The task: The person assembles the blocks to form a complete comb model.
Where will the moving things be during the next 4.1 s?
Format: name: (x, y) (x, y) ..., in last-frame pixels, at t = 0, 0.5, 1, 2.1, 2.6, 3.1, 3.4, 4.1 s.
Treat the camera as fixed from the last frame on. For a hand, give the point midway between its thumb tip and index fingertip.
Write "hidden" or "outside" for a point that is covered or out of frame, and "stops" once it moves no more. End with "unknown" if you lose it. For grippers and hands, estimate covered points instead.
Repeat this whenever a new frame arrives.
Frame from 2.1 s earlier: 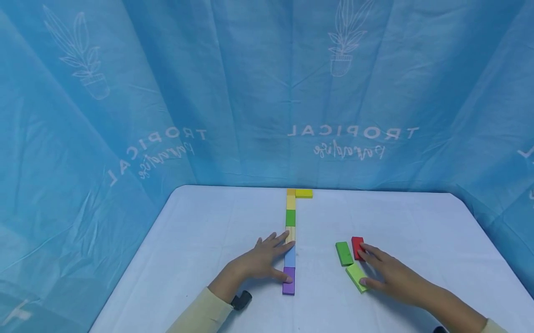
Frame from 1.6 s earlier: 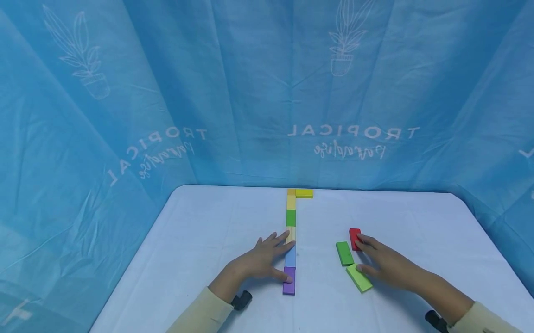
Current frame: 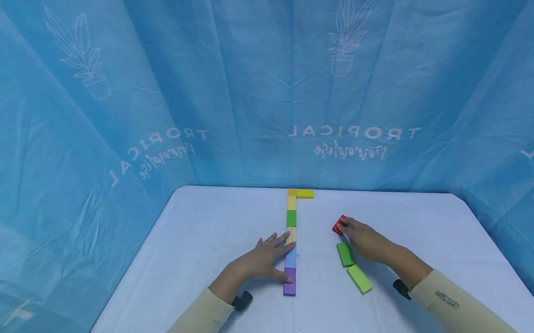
red wooden block: (340, 225) (335, 222) (330, 219) (316, 214) (313, 211) (309, 210) stops
right hand: (336, 235) (330, 233) (325, 232) (310, 226) (306, 222) (303, 222) (300, 220) (296, 221)

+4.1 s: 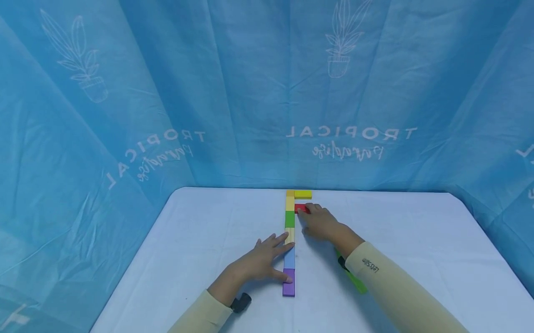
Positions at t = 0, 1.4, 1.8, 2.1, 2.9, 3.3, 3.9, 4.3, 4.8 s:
green wooden block: (343, 255) (343, 255) (343, 255) (343, 255) (343, 255) (344, 253) (339, 250) (334, 245) (329, 244)
right hand: (294, 222) (316, 223) (322, 232) (327, 238) (338, 262) (339, 265) (335, 257) (330, 253) (323, 252)

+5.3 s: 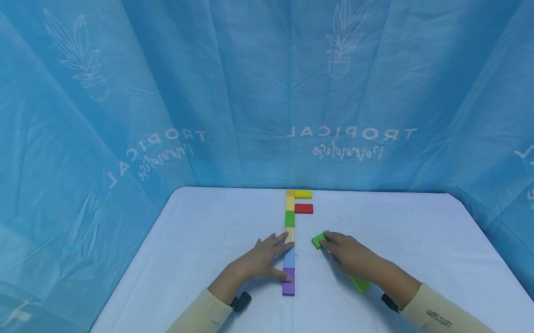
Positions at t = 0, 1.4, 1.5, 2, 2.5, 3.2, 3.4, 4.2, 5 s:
green wooden block: (322, 240) (313, 232) (312, 231) (308, 229) (306, 226) stops
lime green wooden block: (359, 282) (359, 282) (359, 282) (351, 277) (347, 273) hidden hidden hidden (350, 269)
right hand: (317, 250) (302, 244) (301, 243) (298, 241) (295, 239) (294, 238) (293, 237) (293, 235) (322, 252)

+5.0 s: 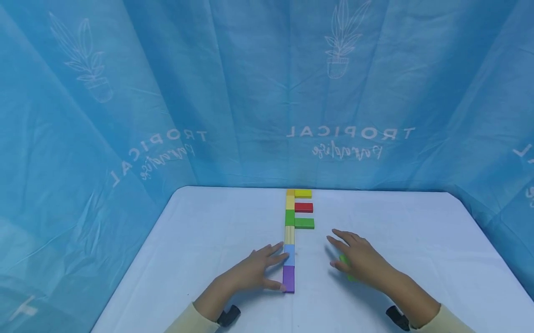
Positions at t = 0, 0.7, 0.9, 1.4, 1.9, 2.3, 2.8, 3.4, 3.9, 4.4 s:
lime green wooden block: (349, 266) (349, 266) (349, 268) (348, 266) (344, 265) (342, 264) (336, 263) (334, 264) (327, 260) (320, 255)
left hand: (283, 270) (281, 289) unknown
right hand: (322, 250) (334, 269) (335, 273) (335, 277) (335, 271) (337, 269) (330, 270) (328, 273) (322, 271) (314, 269)

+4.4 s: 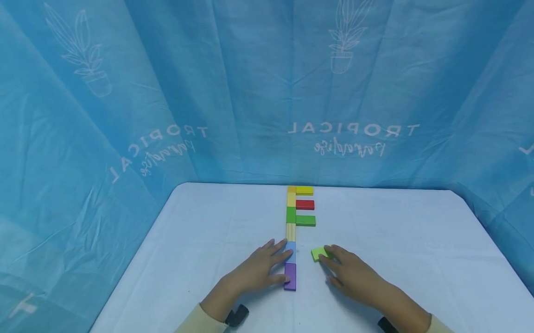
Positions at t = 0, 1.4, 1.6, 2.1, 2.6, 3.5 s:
lime green wooden block: (321, 253) (309, 241) (309, 240) (306, 238) (306, 238) hidden
right hand: (316, 267) (299, 256) (298, 256) stops

